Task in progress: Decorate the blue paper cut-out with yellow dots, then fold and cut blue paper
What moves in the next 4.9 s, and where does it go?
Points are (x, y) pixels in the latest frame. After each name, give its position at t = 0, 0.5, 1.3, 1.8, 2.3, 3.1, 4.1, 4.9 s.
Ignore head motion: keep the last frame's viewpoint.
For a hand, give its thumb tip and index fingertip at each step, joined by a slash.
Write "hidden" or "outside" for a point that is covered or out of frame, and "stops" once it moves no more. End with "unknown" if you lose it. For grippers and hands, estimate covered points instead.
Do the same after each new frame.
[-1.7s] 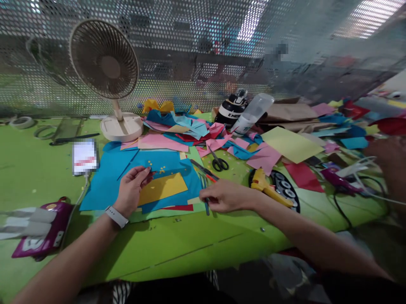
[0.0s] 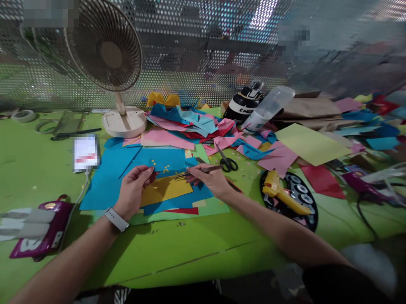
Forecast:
metal tweezers: (199, 171) (201, 172) (200, 178) (199, 176) (201, 175) (201, 174) (203, 174) (186, 160)
right hand: (188, 169)/(188, 174) (189, 170)/(188, 174) (185, 179)/(185, 180) (186, 176)/(185, 179) (187, 173)/(188, 177) (187, 170)/(190, 177) (191, 170)/(193, 177) (180, 155)/(180, 163)

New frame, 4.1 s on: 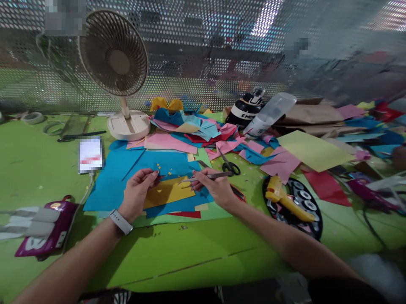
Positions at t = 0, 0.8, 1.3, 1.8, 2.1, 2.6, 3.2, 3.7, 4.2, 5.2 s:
blue paper cut-out: (166, 175) (167, 174) (167, 173) (167, 173) (167, 174) (169, 174) (166, 175) (165, 176) (163, 174) (147, 174)
metal tweezers: (207, 177) (191, 164) (192, 166) (192, 166) (192, 167) (199, 161) (194, 170) (194, 172) (194, 169) (197, 184)
left hand: (160, 172)/(155, 173) (161, 175)/(156, 174) (161, 174)/(154, 174) (161, 174)/(155, 174) (161, 175)/(155, 174) (162, 176)/(156, 175) (157, 178)/(153, 179) (166, 180)/(152, 181) (172, 187)/(166, 179) (161, 177)/(160, 176)
right hand: (194, 173)/(196, 180) (184, 158)/(184, 166) (184, 159)/(183, 167) (183, 159)/(183, 166) (184, 160)/(183, 167) (191, 158)/(184, 157) (179, 171)/(178, 167) (177, 174)/(176, 171) (177, 171)/(177, 167) (202, 185)/(188, 183)

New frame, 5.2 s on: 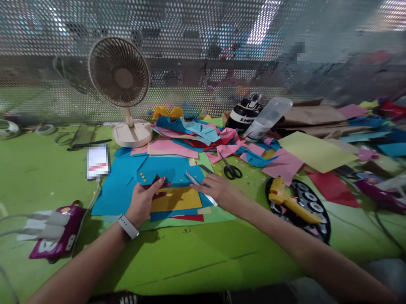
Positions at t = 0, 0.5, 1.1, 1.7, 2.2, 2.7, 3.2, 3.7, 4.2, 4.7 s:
yellow hot glue gun: (289, 201) (289, 201) (291, 200) (287, 180) (195, 184) stops
right hand: (204, 188)/(191, 187) (259, 187)/(251, 179) (294, 210)/(290, 200) (272, 187)/(270, 191) (188, 192)/(190, 193) (188, 195)/(196, 196) stops

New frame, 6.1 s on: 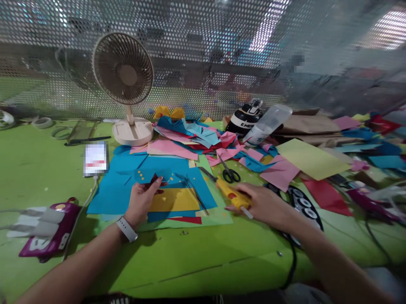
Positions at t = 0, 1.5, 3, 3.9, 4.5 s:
metal tweezers: (197, 195) (200, 186) (198, 163) (198, 165) (206, 161)
yellow hot glue gun: (233, 195) (283, 199) stops
left hand: (165, 179)/(164, 181) (165, 181)/(164, 183) (160, 175)/(158, 174) (161, 175)/(159, 175) (163, 177)/(162, 179)
right hand: (229, 204)/(235, 197) (211, 193)/(201, 195) (189, 162)/(190, 168) (190, 166)/(189, 171) (196, 161)/(194, 167)

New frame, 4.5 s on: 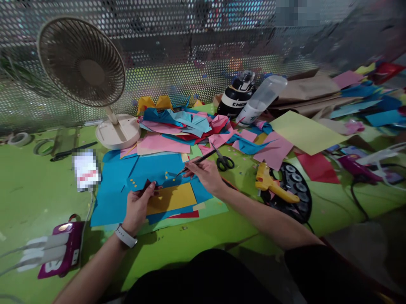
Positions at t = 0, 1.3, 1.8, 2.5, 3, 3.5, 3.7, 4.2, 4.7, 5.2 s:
metal tweezers: (195, 163) (180, 158) (181, 158) (181, 158) (180, 160) (181, 161) (181, 161) (196, 161) (203, 194) (200, 196)
left hand: (156, 185)/(155, 184) (162, 189)/(162, 189) (161, 189)/(162, 190) (161, 189)/(162, 190) (162, 190)/(162, 190) (161, 190)/(162, 190) (161, 190)/(162, 190) (158, 187)/(158, 187) stops
right hand: (186, 164)/(186, 167) (170, 160)/(172, 164) (170, 160)/(172, 164) (170, 161)/(171, 165) (171, 162)/(172, 165) (171, 163)/(172, 166) (171, 163)/(172, 166) (185, 167)/(182, 165) (206, 189)/(191, 187) (272, 191)/(268, 185)

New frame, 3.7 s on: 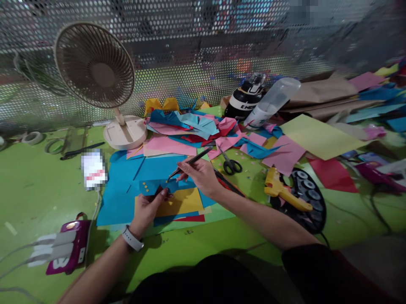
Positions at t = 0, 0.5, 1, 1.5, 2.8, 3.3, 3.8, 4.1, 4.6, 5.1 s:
metal tweezers: (190, 163) (206, 163) (208, 195) (201, 191) stops
yellow hot glue gun: (284, 190) (284, 190) (284, 190) (278, 188) hidden (188, 195) (189, 195) (188, 195) (188, 196) (211, 199)
left hand: (168, 191)/(168, 192) (164, 189)/(164, 188) (161, 188)/(160, 185) (162, 188)/(163, 187) (165, 190)/(166, 191) (165, 190)/(166, 192) (165, 191)/(166, 193) (165, 191)/(167, 194) (165, 191)/(167, 193) (163, 189)/(164, 189)
right hand: (178, 165)/(179, 168) (193, 169)/(190, 167) (213, 192)/(197, 190) (282, 197)/(278, 190) unknown

